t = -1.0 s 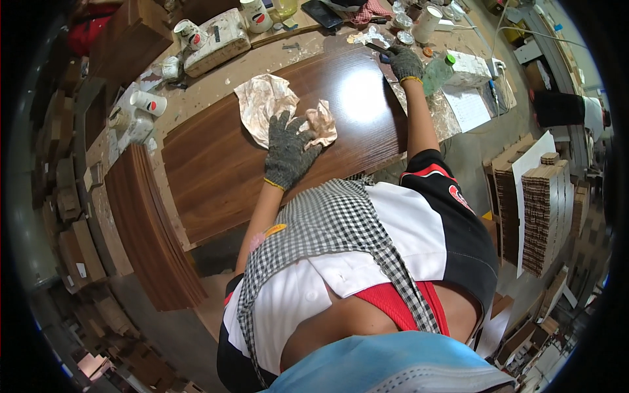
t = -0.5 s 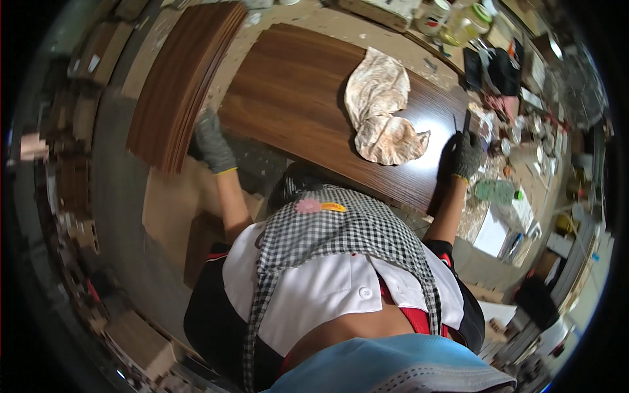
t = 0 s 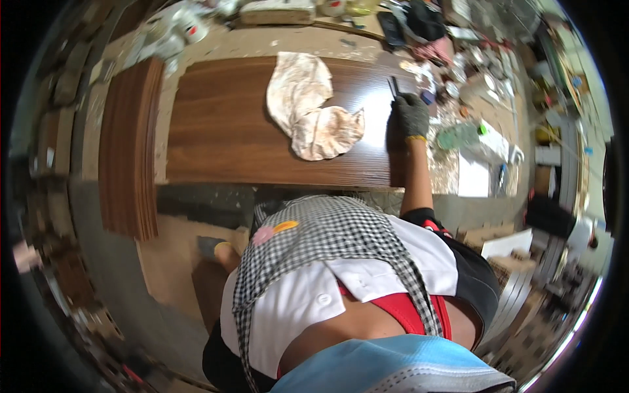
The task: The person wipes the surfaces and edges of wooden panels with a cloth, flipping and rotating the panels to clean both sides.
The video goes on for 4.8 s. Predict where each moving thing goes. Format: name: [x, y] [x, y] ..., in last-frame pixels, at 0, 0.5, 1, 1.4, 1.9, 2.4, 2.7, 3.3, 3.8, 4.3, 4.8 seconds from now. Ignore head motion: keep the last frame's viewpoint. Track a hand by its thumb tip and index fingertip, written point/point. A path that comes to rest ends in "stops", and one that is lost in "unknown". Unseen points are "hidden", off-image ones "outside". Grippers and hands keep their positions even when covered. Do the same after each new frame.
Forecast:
thin dark scraper blade: [395, 86] [415, 87] [418, 89] [416, 88] [419, 89] [417, 89] [413, 87] [406, 85] [386, 81] [394, 82] [394, 83]
left hand: [197, 230]/[196, 231] [255, 100]/[245, 78] [313, 127]/[310, 98] stops
right hand: [399, 100]/[401, 97] [409, 91]/[414, 88] [413, 93]/[417, 92] [414, 88]/[419, 90] [417, 88]/[420, 91] [415, 87]/[418, 90] [411, 89]/[414, 90] [399, 89]/[402, 85] [387, 90]/[390, 83] [393, 89]/[397, 83] [392, 88]/[395, 83]

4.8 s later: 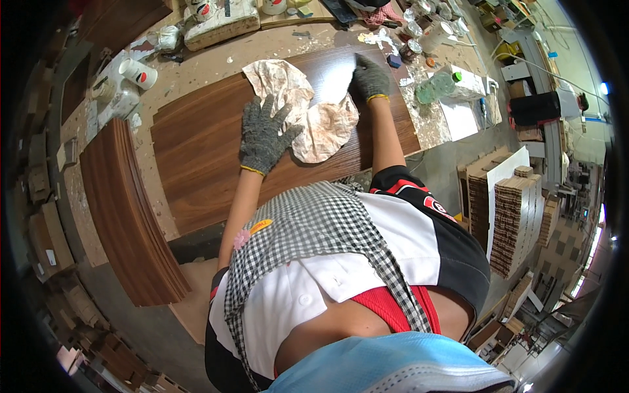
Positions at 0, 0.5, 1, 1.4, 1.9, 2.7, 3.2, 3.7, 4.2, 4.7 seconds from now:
stained white cloth: [301, 110] [296, 111] [208, 138] [159, 208] [165, 208] [170, 201] [169, 198] [170, 194] [172, 192] [175, 189]
thin dark scraper blade: [356, 58] [310, 63] [301, 67] [263, 76] [222, 89] [164, 123] [171, 135] [176, 143] [186, 174] [193, 172]
wide glossy brown wooden panel: [280, 132] [280, 132] [280, 132] [283, 133] [276, 127] [267, 127] [257, 123] [257, 124] [253, 128] [257, 129]
left hand: [299, 128]/[285, 106] [305, 139]/[292, 106] [210, 161]/[194, 156] [169, 216]/[154, 219] [184, 208]/[170, 206] [186, 202]/[177, 198] [186, 199]/[177, 196] [193, 193]/[178, 191] [192, 193]/[180, 190] [195, 192]/[184, 188]
right hand: [357, 63]/[356, 58] [315, 75]/[313, 63] [303, 80]/[301, 65] [270, 86]/[267, 73] [223, 99]/[221, 89] [170, 131]/[172, 124] [180, 141]/[177, 134] [186, 151]/[184, 144] [200, 177]/[198, 169] [210, 171]/[206, 163]

